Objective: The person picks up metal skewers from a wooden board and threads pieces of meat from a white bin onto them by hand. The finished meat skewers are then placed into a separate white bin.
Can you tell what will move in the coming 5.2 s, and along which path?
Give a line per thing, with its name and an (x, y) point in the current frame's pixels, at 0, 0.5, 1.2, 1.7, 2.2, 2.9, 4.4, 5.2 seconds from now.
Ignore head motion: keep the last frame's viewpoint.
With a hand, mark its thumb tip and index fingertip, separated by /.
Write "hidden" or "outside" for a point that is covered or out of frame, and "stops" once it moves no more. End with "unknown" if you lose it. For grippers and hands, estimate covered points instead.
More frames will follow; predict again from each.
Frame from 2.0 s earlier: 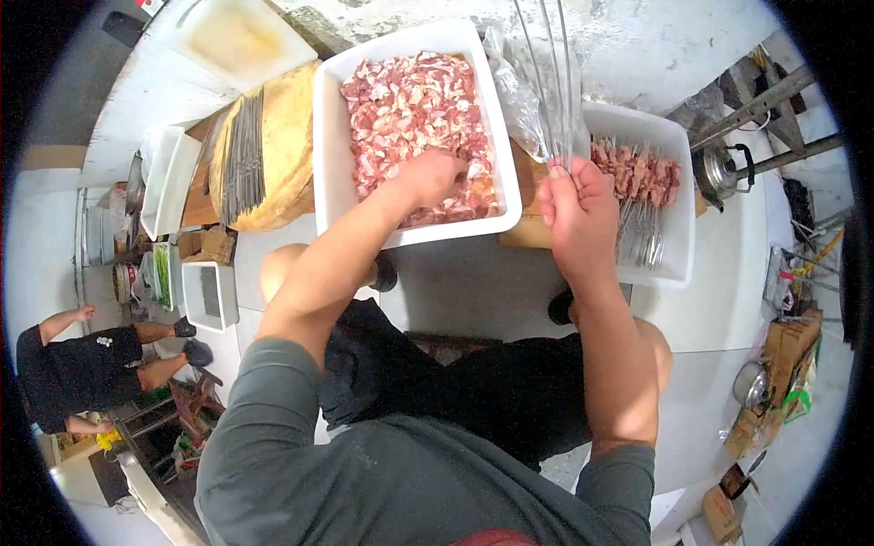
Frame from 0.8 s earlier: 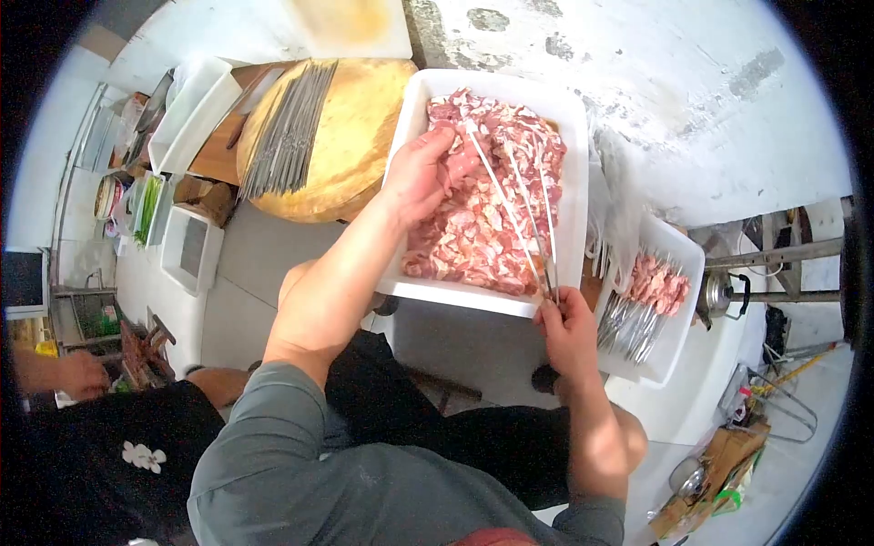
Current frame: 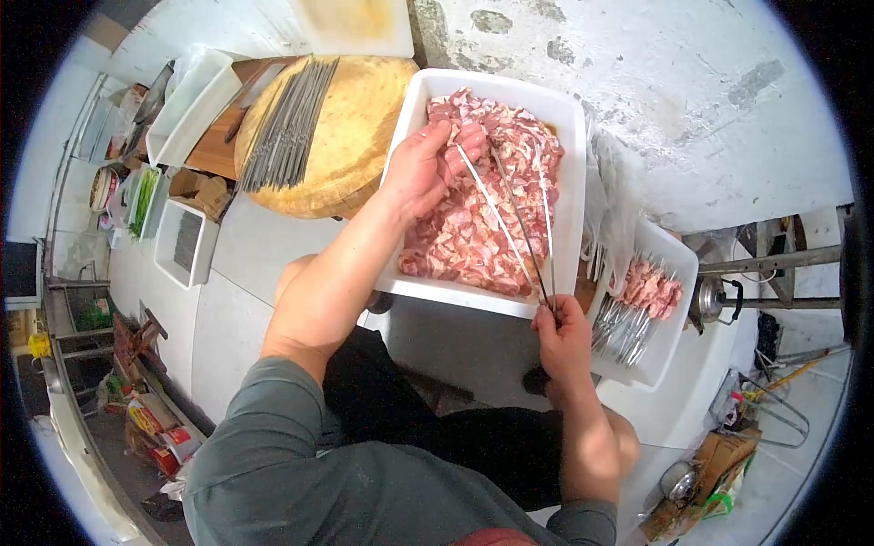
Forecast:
bunch of metal skewers: (533, 225) (531, 227) (534, 223) (535, 218) (538, 213) (538, 211) (601, 223) (600, 220)
single metal skewer: (501, 222) (500, 225) (503, 223) (505, 219) (506, 211) (505, 210) (571, 217) (562, 218)
left hand: (443, 120)/(463, 123) (439, 118)/(457, 119) (450, 125)/(463, 127) (454, 128)/(465, 131) (450, 122)/(471, 121) (452, 127)/(466, 131) (482, 206)/(481, 199) (480, 167)/(489, 169)
right hand: (542, 308)/(543, 308) (541, 309)/(545, 308) (539, 306)/(543, 303) (539, 298)/(543, 297) (540, 296)/(541, 292) (538, 294)/(543, 291) (585, 294)/(582, 290) (580, 292)/(577, 291)

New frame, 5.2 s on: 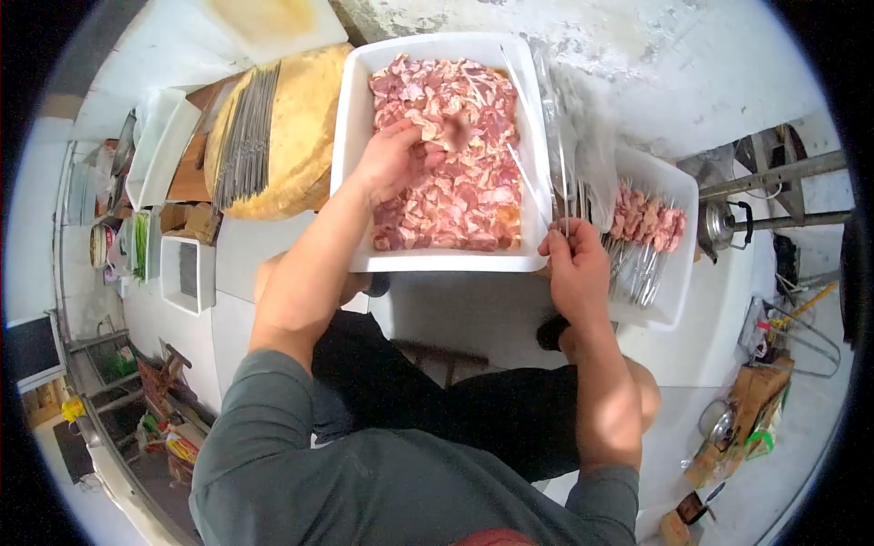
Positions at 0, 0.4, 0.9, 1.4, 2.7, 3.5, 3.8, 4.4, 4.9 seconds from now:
bunch of metal skewers: (560, 150) (525, 154) (519, 160) (517, 155) (523, 161) (518, 160) (514, 164) (541, 154) (543, 154)
single metal skewer: (516, 157) (491, 159) (483, 166) (481, 161) (486, 166) (483, 167) (477, 168) (513, 143) (514, 150)
reddish meat chunk: (451, 132) (434, 129) (427, 133) (429, 139) hidden hidden hidden hidden hidden
small marbled meat piece: hidden hidden hidden hidden (421, 127) (419, 116) (416, 109) hidden hidden
left hand: (422, 127)/(432, 126) (410, 118)/(421, 119) (420, 135)/(427, 131) (441, 194)/(441, 174) (424, 134)/(423, 125) (407, 130)/(418, 105) (405, 110)/(411, 103) (417, 176)/(418, 149) (431, 142)/(435, 144)
right hand: (554, 233)/(551, 233) (542, 237)/(541, 237) (541, 240)/(542, 240) (541, 240)/(542, 237) (543, 240)/(544, 241) (541, 240)/(543, 241) (537, 243)/(539, 243) (554, 237)/(557, 233) (554, 239)/(555, 235)

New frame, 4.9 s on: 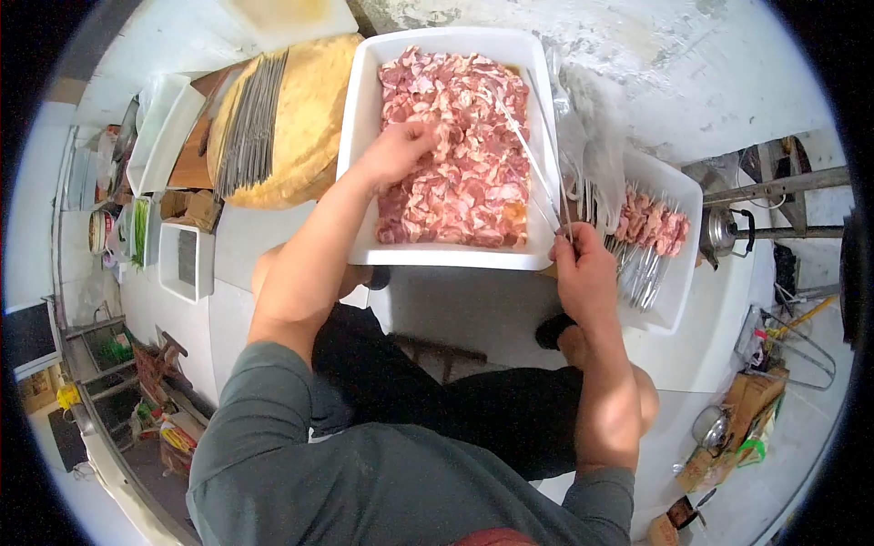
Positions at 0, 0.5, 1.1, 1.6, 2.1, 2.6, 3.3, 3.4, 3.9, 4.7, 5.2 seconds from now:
bunch of metal skewers: (554, 153) (517, 167) (506, 160) (500, 163) (502, 164) (497, 158) (493, 150) (494, 149) (488, 136) (495, 135) (537, 140)
single metal skewer: (526, 147) (482, 172) (473, 165) (467, 166) (468, 165) (464, 158) (458, 152) (459, 151) (454, 139) (462, 138) (505, 138)
pale fatty meat piece: (440, 134) (417, 104) (415, 98) (408, 93) (409, 95) (404, 94) (411, 93) (411, 93) (422, 104) (438, 109) (484, 103)
left hand: (441, 136)/(445, 138) (408, 100)/(421, 95) (401, 91)/(416, 89) (395, 87)/(411, 86) (401, 91)/(414, 90) (391, 87)/(409, 90) (409, 95)/(422, 97) (410, 96)/(423, 97) (424, 104)/(441, 105) (421, 100)/(436, 109) (443, 182)/(455, 172)
right hand: (562, 239)/(563, 235) (542, 245)/(545, 241) (532, 239)/(534, 237) (529, 242)/(529, 240) (527, 240)/(530, 238) (520, 234)/(524, 234) (517, 230)/(520, 230) (516, 229)/(520, 228) (509, 221)/(511, 215) (515, 216)/(516, 212) (549, 226)/(547, 224)

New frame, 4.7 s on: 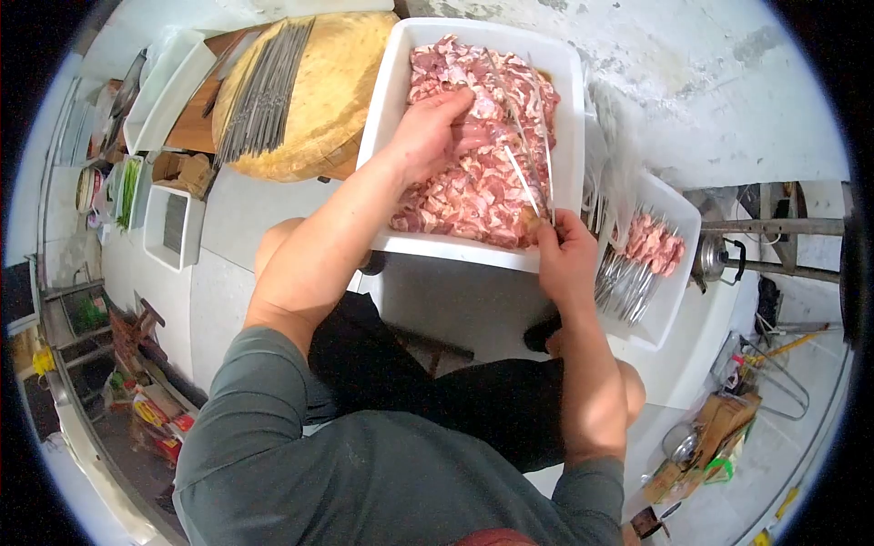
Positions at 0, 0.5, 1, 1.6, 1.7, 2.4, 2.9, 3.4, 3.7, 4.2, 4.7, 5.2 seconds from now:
bunch of metal skewers: (534, 139) (573, 151) (588, 160) (564, 165) (566, 166) (578, 166) (549, 175) (546, 175) (544, 175) stops
single metal skewer: (500, 136) (543, 145) (553, 154) (531, 155) (534, 156) (541, 157) (512, 168) (509, 165) (509, 166) (508, 163) stops
pale fatty meat piece: (483, 104) (529, 106) (539, 116) (515, 121) (520, 122) (527, 123) (493, 136) stops
pink meat piece: hidden hidden hidden hidden hidden (473, 125) (461, 96) (460, 101) (460, 99) (458, 94) (467, 99) (459, 83)
left hand: (468, 92)/(480, 103) (467, 176)/(479, 168) (480, 120)/(484, 133) (471, 137)/(463, 126) (467, 152)/(468, 134) (464, 118)/(482, 123) (444, 91)/(456, 88) (458, 98)/(467, 92) (463, 101)/(469, 101) (448, 86)/(465, 92) (462, 104)/(470, 107) (447, 84)/(454, 82)
right hand: (543, 222)/(542, 218) (573, 236)/(570, 234) (582, 242)/(577, 241) (570, 243)/(565, 242) (570, 243)/(567, 241) (577, 244)/(573, 242) (560, 250)/(558, 249) stops

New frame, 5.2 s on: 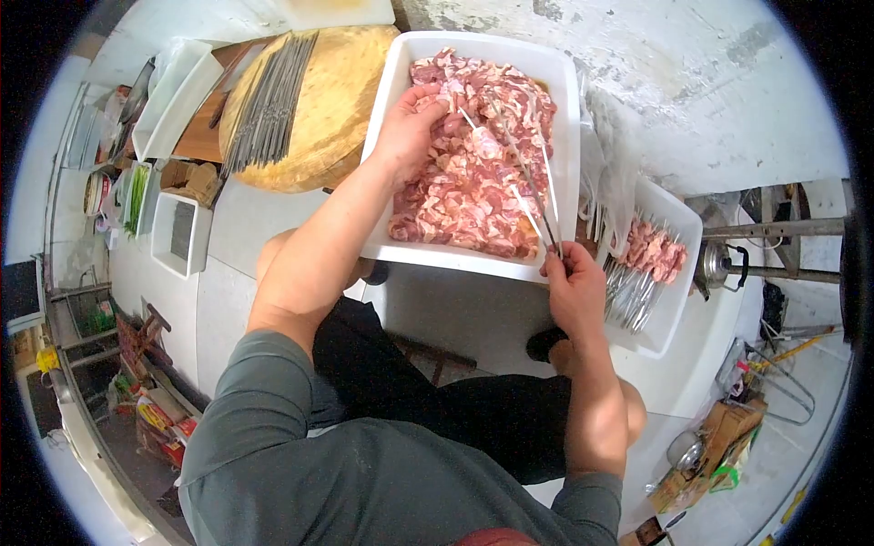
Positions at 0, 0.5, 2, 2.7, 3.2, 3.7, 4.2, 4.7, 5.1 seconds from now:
bunch of metal skewers: (537, 177) (543, 175) (548, 178) (535, 180) (534, 174) (530, 175) (524, 169) stops
pink meat piece: (453, 96) (472, 111) hidden hidden hidden hidden hidden hidden hidden
pink meat piece: hidden hidden (457, 119) (449, 111) (450, 111) (442, 102) (447, 94) stops
left hand: (442, 97)/(449, 95) (456, 149)/(462, 123) (447, 115)/(457, 108) (445, 117)/(453, 116) (443, 105)/(452, 111) (424, 91)/(443, 95) (433, 90)/(447, 93) (441, 97)/(450, 97) (445, 97)/(457, 99)
right hand: (551, 255)/(551, 255) (555, 254)/(555, 252) (559, 257)/(560, 253) (549, 256)/(552, 251) (547, 251)/(550, 246) (545, 256)/(545, 252) (544, 255)/(545, 250) (537, 253)/(539, 248) (535, 247)/(537, 245)

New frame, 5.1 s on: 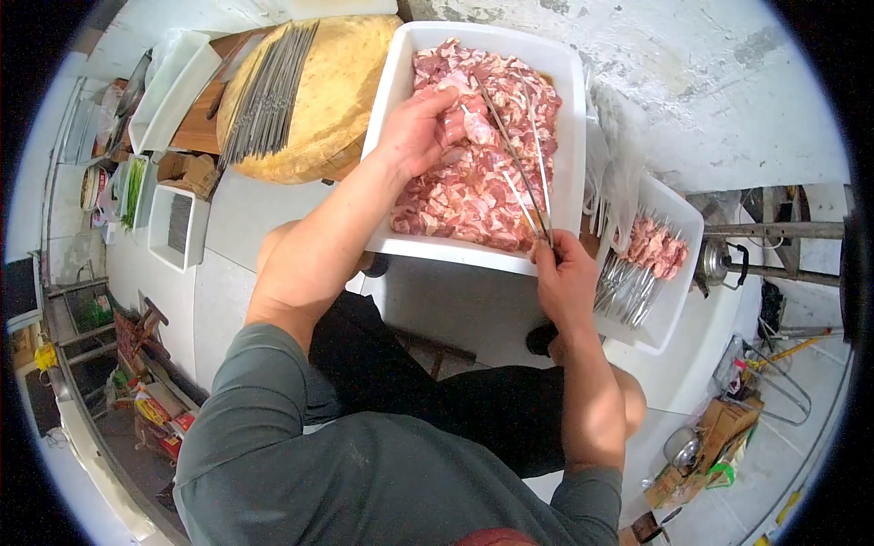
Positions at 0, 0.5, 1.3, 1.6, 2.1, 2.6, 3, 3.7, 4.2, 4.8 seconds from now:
bunch of metal skewers: (529, 158) (524, 154) (520, 145) (519, 145) (531, 143) (688, 240) (659, 255) (623, 172) (545, 184) (538, 191)
single metal skewer: (496, 157) (491, 150) (489, 139) (488, 138) (497, 136) (673, 229) (636, 262) hidden hidden hidden
pink meat piece: (459, 87) (455, 88) (463, 99) (463, 100) (476, 105) hidden hidden hidden hidden hidden
dark red meat piece: hidden hidden hidden hidden hidden hidden hidden (467, 131) (469, 113) (467, 107)
left hand: (452, 88)/(464, 90) (437, 79)/(456, 83) (463, 94)/(470, 103) (463, 98)/(472, 106) (475, 111)/(480, 121) (449, 196)/(457, 172) (451, 191)/(465, 181) (461, 127)/(470, 127) (463, 109)/(470, 105) (459, 102)/(464, 95)
right hand: (541, 242)/(542, 240) (537, 238)/(539, 234) (532, 228)/(532, 222) (529, 229)/(529, 222) (534, 226)/(533, 221) (654, 279)/(650, 281) (646, 288)/(645, 294) (608, 246)/(604, 239) (563, 251)/(561, 250) (560, 254)/(556, 256)

